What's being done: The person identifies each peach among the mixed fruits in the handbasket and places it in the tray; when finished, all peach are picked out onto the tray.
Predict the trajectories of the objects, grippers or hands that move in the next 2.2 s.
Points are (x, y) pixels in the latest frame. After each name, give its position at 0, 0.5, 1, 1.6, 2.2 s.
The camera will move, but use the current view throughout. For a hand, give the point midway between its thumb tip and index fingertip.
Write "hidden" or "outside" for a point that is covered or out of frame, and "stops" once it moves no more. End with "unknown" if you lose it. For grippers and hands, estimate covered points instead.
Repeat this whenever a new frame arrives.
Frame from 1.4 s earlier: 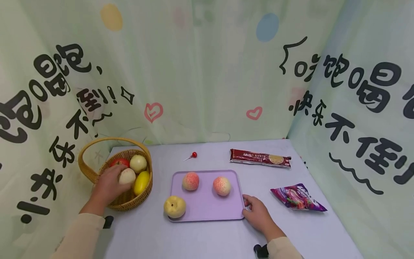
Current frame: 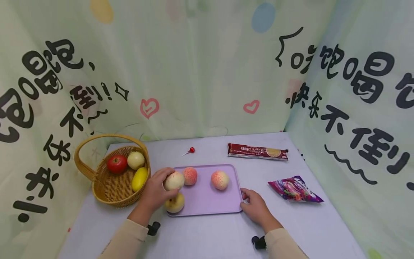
pale cream peach: (174, 182) (194, 190) (208, 201) stops
left hand: (184, 180) (205, 188) (217, 199) stops

